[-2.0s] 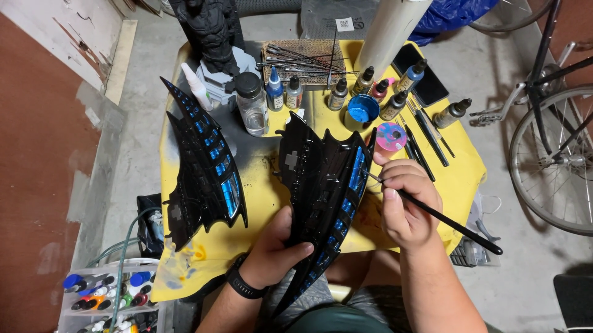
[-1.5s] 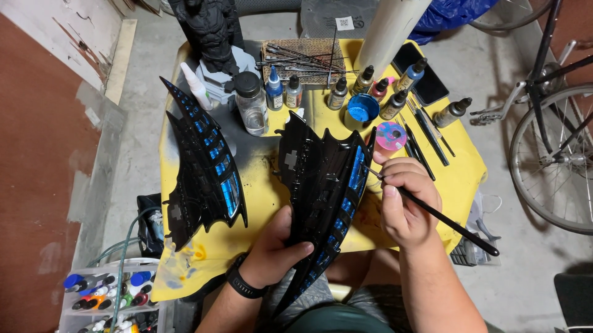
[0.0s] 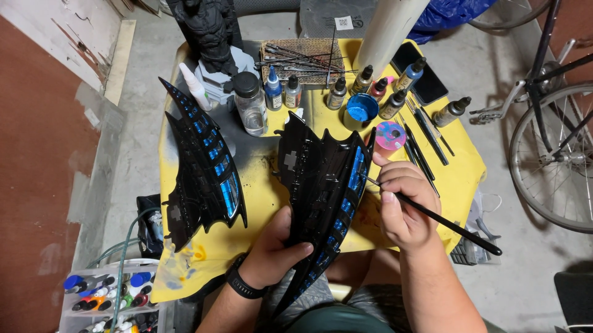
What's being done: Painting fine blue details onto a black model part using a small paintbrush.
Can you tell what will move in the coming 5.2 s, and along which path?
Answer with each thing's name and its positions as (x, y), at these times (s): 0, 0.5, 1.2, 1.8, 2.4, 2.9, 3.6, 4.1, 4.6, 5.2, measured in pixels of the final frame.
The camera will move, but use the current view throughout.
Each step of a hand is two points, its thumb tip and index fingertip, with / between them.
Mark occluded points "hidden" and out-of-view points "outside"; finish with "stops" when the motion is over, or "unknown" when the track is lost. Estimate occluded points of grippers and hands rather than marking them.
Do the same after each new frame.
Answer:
fine paintbrush with long black handle: (434, 216) (434, 216) (440, 215) (436, 213) (432, 213) (430, 212) (448, 162) (475, 191) (452, 218) (446, 220)
left hand: (312, 243)/(312, 219) (312, 243)/(312, 218) (313, 243)/(313, 217) (312, 243)/(314, 215) (312, 242)/(314, 216) (312, 242)/(313, 217) (310, 236)/(312, 203) (307, 239)/(311, 203) (307, 245)/(314, 207) (308, 245)/(316, 208)
right hand: (388, 192)/(383, 189) (387, 194)/(384, 192) (392, 194)/(389, 192) (390, 189)/(387, 186) (389, 187)/(385, 183) (389, 188)/(386, 183) (424, 148)/(423, 144) (433, 176)/(428, 176) (405, 200)/(400, 195) (397, 200)/(392, 196)

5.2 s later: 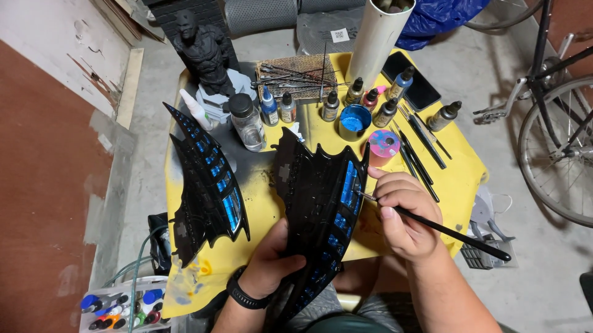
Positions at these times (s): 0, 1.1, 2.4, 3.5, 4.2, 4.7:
black wing-shaped model part with blue panels: (322, 217) (323, 218) (323, 217) (314, 210) (318, 227) (288, 224)
fine paintbrush with long black handle: (435, 226) (432, 225) (432, 225) (437, 160) (491, 210) (491, 274)
left hand: (304, 256)/(312, 220) (305, 256)/(311, 220) (306, 256)/(313, 218) (302, 251)/(307, 208) (305, 263)/(313, 221) (329, 258)/(323, 233)
right hand: (386, 208)/(382, 205) (386, 206)/(382, 203) (387, 203)/(383, 199) (414, 151)/(411, 150) (441, 205)/(438, 199) (479, 276)/(485, 264)

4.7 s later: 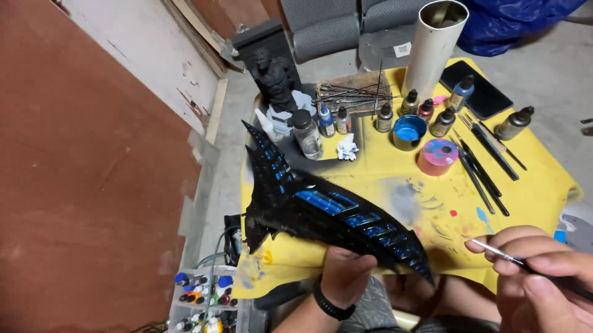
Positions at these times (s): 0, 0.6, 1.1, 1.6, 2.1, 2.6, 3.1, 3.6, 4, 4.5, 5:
black wing-shaped model part with blue panels: (341, 222) (379, 248) (396, 245) (420, 261) (432, 280) (437, 283) (430, 228) (453, 225) (443, 224) stops
fine paintbrush with long black handle: (542, 275) (513, 264) (512, 245) (538, 235) (558, 234) (565, 237) (566, 229) (481, 332) outside outside outside
left hand: (378, 257)/(373, 233) (406, 273)/(402, 237) (406, 283)/(425, 258) (326, 297)/(361, 266) (383, 329)/(408, 297) (394, 326)/(408, 329) (398, 293)/(415, 272) (422, 300)/(418, 300) (418, 302)/(415, 300) (415, 299)/(416, 294) (414, 297)/(414, 295)
right hand: (529, 276)/(534, 263) (461, 243)/(460, 238) (454, 248)/(460, 233) (476, 244)/(481, 236) (496, 246)/(497, 242) (500, 245)/(498, 240) outside/(558, 242) (447, 323)/(449, 308) (459, 330)/(454, 319) (451, 330)/(446, 320) (449, 330)/(444, 319)

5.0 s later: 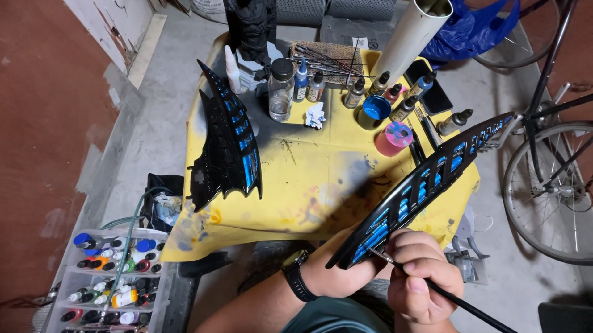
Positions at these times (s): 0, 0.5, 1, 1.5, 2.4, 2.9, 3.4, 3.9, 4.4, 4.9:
fine paintbrush with long black handle: (442, 290) (444, 289) (445, 289) (444, 289) (453, 286) (452, 284) (452, 286) (451, 286) (450, 286) (442, 288)
right hand: (417, 278)/(410, 271) (418, 278)/(413, 269) (419, 277)/(412, 268) (415, 276)/(409, 267) (420, 269)/(415, 261) (423, 267)/(417, 259) (426, 272)/(419, 262) (422, 270)/(416, 261) (423, 270)/(416, 261) (415, 273)/(409, 265)

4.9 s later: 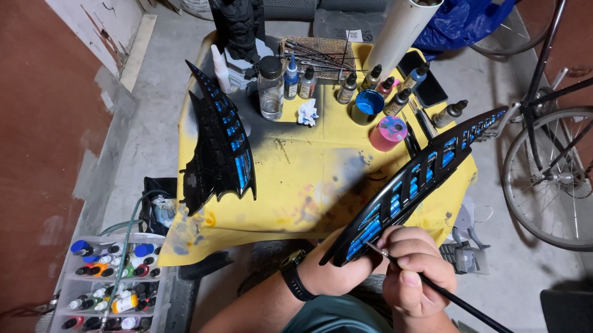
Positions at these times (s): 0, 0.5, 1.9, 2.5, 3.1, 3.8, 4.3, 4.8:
left hand: (375, 253)/(369, 255) (375, 252)/(369, 255) (380, 253)/(369, 256) (382, 254)/(374, 256) (384, 253)/(382, 251) (339, 223)/(341, 217) (319, 219)/(323, 212) (375, 243)/(383, 226)

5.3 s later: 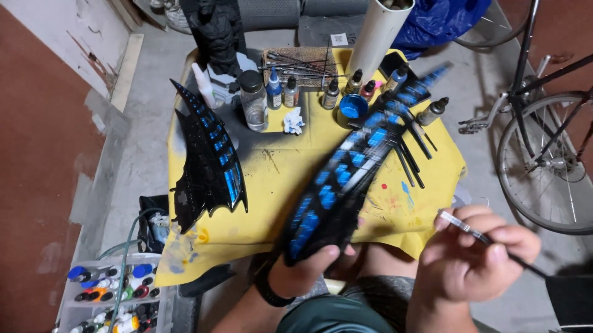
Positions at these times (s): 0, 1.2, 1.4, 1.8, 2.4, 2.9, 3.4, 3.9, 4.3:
black wing-shaped model part with blue panels: (350, 171) (313, 140) stops
fine paintbrush with long black handle: (496, 246) (436, 191) (387, 229) (350, 229) (346, 236) stops
left hand: (338, 247)/(354, 232) (316, 209)/(315, 196) (313, 209)/(314, 190) (306, 212)/(306, 209) (305, 210)/(309, 204) (304, 211)/(308, 205) (305, 210)/(309, 200) stops
right hand: (488, 245)/(491, 236) (405, 174)/(405, 171) (357, 218)/(357, 212) (320, 224)/(324, 221) (312, 222)/(315, 222) (310, 224)/(313, 223) stops

